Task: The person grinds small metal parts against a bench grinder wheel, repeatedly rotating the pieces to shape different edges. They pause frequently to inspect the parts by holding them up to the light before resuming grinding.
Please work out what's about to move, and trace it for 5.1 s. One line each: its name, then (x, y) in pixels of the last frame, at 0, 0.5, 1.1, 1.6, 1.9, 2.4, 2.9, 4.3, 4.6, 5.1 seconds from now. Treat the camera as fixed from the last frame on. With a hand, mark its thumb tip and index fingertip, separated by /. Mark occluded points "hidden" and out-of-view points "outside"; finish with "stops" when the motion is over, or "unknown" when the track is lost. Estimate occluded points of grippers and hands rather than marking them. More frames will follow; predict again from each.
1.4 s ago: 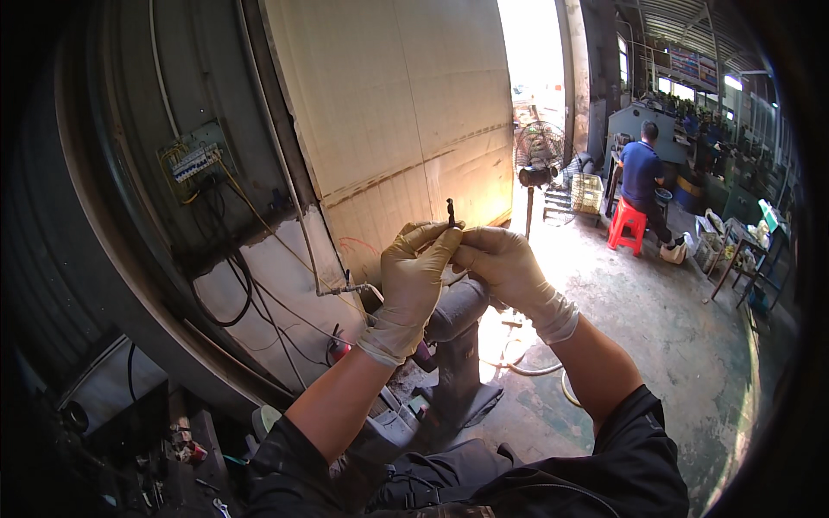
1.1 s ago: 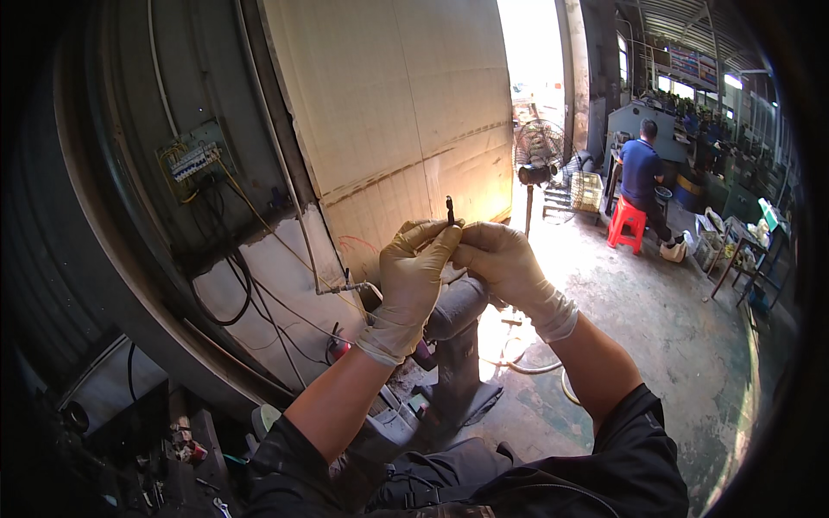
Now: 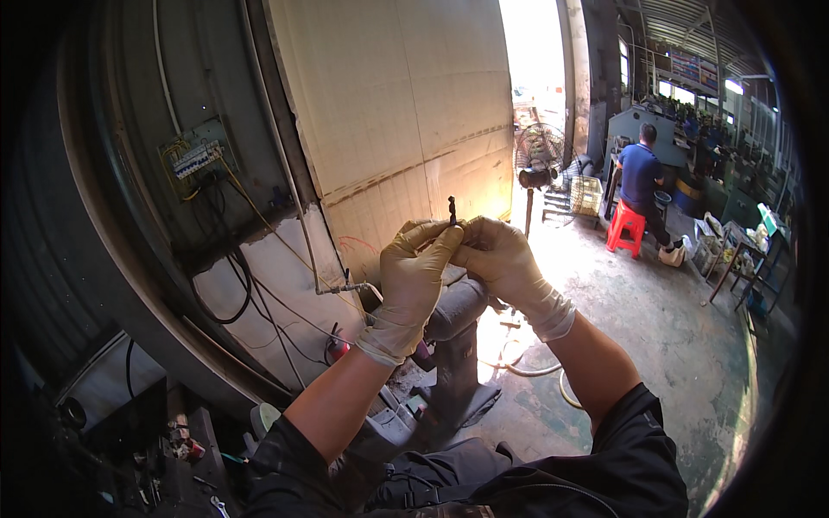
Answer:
small black drill bit: (452, 214) (453, 213) (452, 213) (452, 212) (451, 213) (453, 213) (456, 212) (434, 396) (424, 434) (417, 448)
left hand: (456, 230)/(459, 227) (458, 231)/(458, 226) (454, 230)/(459, 225) (455, 230)/(459, 225) (455, 229)/(459, 226) (458, 232)/(458, 225) (459, 231)/(460, 225) (432, 400)/(436, 396) (423, 434)/(424, 430) (414, 446)/(416, 442)

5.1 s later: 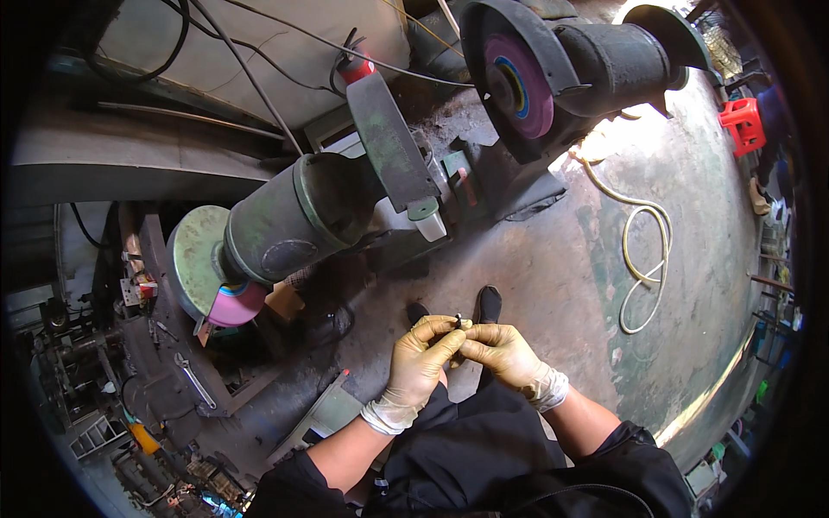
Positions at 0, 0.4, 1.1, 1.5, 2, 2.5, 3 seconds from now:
small black drill bit: (459, 324) (456, 311) (472, 264) hidden hidden hidden hidden
left hand: (457, 336)/(461, 328) (456, 324)/(460, 310) (462, 280)/(426, 219) (455, 273)/(434, 234) (448, 268)/(441, 243) stops
right hand: (461, 346)/(450, 345) (460, 330)/(445, 333) (459, 278)/(456, 267) (453, 272)/(456, 263) (444, 270)/(447, 255) stops

